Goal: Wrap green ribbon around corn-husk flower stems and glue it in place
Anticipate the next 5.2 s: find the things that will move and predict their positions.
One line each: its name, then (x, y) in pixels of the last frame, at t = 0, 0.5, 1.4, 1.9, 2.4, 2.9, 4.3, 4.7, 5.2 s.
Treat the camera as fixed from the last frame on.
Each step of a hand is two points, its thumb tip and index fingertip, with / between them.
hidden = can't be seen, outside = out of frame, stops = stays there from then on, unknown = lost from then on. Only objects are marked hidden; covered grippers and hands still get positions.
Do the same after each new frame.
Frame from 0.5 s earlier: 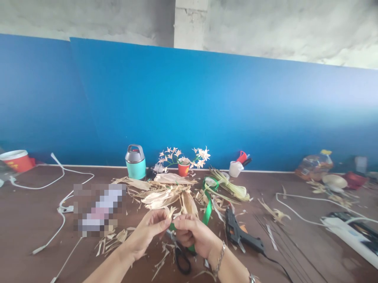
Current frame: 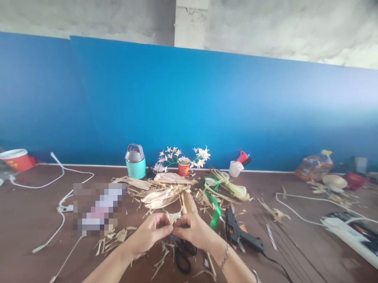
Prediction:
small corn-husk flower: (173, 218) (173, 212) (170, 211) (171, 213) (172, 214) (171, 213) (177, 218) (177, 217) (170, 208)
left hand: (176, 226)/(170, 231) (175, 217)/(168, 224) (174, 217)/(167, 228) (174, 220)/(171, 228) (175, 222)/(167, 230) (175, 224)/(169, 229) (179, 233)/(175, 236) (180, 230)/(176, 233) (176, 217)/(173, 224)
right hand: (173, 233)/(174, 237) (173, 225)/(175, 227) (174, 224)/(177, 224) (171, 224)/(176, 224) (171, 227)/(179, 228) (177, 222)/(175, 217) (173, 228)/(182, 231) (175, 221)/(182, 227) (173, 226)/(176, 228)

